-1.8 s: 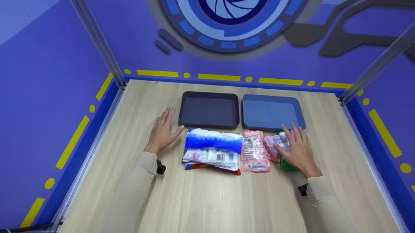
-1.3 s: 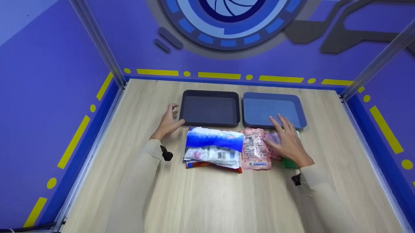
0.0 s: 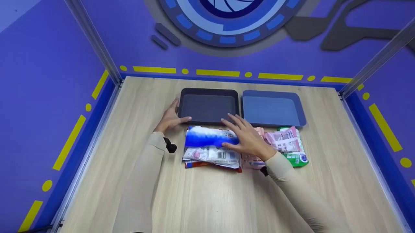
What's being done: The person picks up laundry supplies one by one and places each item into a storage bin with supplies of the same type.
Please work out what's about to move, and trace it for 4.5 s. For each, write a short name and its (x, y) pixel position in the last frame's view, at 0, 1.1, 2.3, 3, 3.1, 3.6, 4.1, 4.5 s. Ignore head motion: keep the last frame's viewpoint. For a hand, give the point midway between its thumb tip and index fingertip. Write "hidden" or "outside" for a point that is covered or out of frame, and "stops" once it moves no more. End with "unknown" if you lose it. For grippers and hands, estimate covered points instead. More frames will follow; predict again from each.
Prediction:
right hand: (224, 135) (210, 151) (208, 153) (208, 153) stops

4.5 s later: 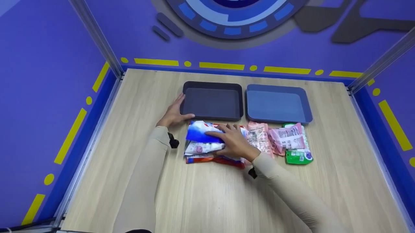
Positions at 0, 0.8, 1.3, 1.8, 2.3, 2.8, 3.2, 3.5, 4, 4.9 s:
blue and white detergent bag: (214, 139) (214, 137) (216, 135) (218, 128) (219, 122) (220, 115) (220, 112) (220, 109) (220, 105) (221, 99)
right hand: (211, 146) (212, 144) (215, 139) (218, 133) (219, 126) (220, 118) (220, 114) (220, 112) (221, 108) (220, 102)

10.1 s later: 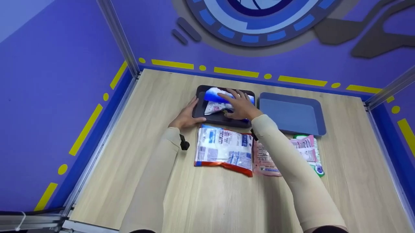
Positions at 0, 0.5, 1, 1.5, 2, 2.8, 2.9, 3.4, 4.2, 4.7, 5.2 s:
right hand: (223, 107) (223, 110) (225, 118) (226, 126) (225, 134) (223, 143) (222, 145) (221, 150) (218, 155) stops

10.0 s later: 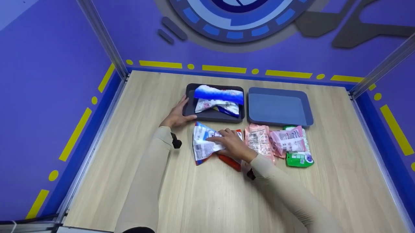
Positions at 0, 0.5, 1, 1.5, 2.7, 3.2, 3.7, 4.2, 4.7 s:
white detergent bag with red edges: (219, 144) (219, 144) (219, 145) (219, 145) (222, 140) (223, 135) (224, 127) (225, 118) (226, 112)
right hand: (213, 149) (213, 148) (214, 148) (215, 148) (220, 142) (222, 137) (222, 129) (223, 122) (225, 114)

